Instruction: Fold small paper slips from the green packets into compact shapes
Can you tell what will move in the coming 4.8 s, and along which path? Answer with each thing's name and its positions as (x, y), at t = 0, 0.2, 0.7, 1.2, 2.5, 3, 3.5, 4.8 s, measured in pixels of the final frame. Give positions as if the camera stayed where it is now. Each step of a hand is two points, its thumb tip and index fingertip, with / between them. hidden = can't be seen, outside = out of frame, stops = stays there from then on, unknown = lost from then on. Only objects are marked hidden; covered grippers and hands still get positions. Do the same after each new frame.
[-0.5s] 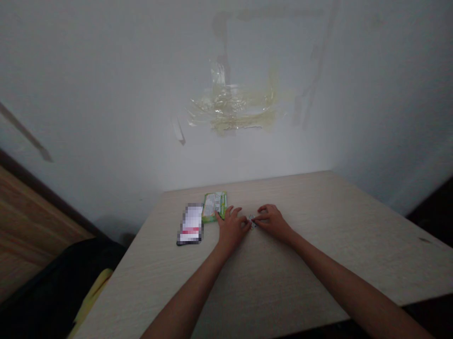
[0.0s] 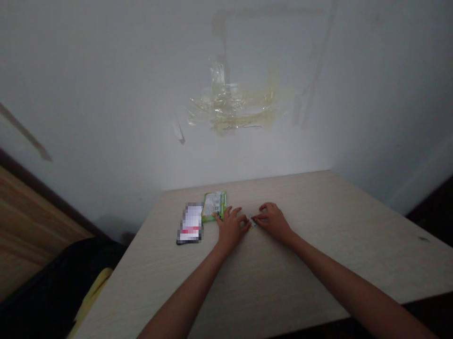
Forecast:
right hand: (256, 219)/(253, 218) (255, 219)/(253, 217) (256, 216)/(253, 214) (256, 217)/(254, 216) (255, 225)/(252, 226) (255, 228)/(252, 229) (255, 230)/(251, 232) (255, 223)/(252, 223)

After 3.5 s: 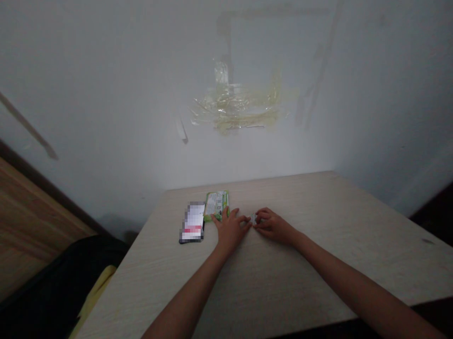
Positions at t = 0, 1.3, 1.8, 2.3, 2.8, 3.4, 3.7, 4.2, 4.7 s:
right hand: (258, 230)/(253, 232) (257, 223)/(254, 223) (257, 219)/(255, 217) (259, 217)/(255, 215) (258, 221)/(254, 220) (258, 228)/(255, 228) (258, 230)/(255, 231) (258, 224)/(255, 224) (258, 224)/(255, 219)

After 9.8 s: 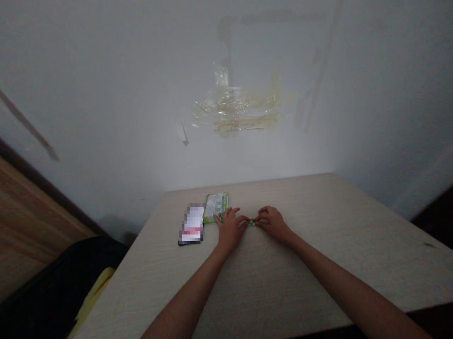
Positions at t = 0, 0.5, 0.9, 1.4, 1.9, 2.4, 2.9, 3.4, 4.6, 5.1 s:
left hand: (247, 224)/(249, 221) (249, 226)/(250, 221) (249, 227)/(250, 223) (250, 227)/(250, 224) (249, 224)/(249, 224) (250, 225)/(249, 223) (250, 225)/(249, 223) (248, 226)/(250, 225) (246, 233)/(249, 226) (245, 233)/(248, 228)

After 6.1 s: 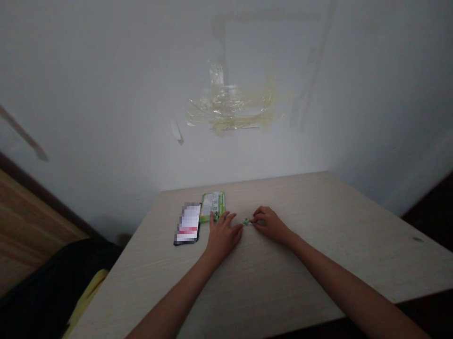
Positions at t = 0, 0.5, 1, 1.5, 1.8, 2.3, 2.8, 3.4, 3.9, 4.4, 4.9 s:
left hand: (241, 231)/(244, 227) (237, 228)/(239, 226) (240, 230)/(242, 227) (240, 229)/(240, 228) (240, 229)/(241, 227) (246, 230)/(249, 223) (247, 231)/(249, 224) (245, 233)/(249, 226) (247, 232)/(251, 222) stops

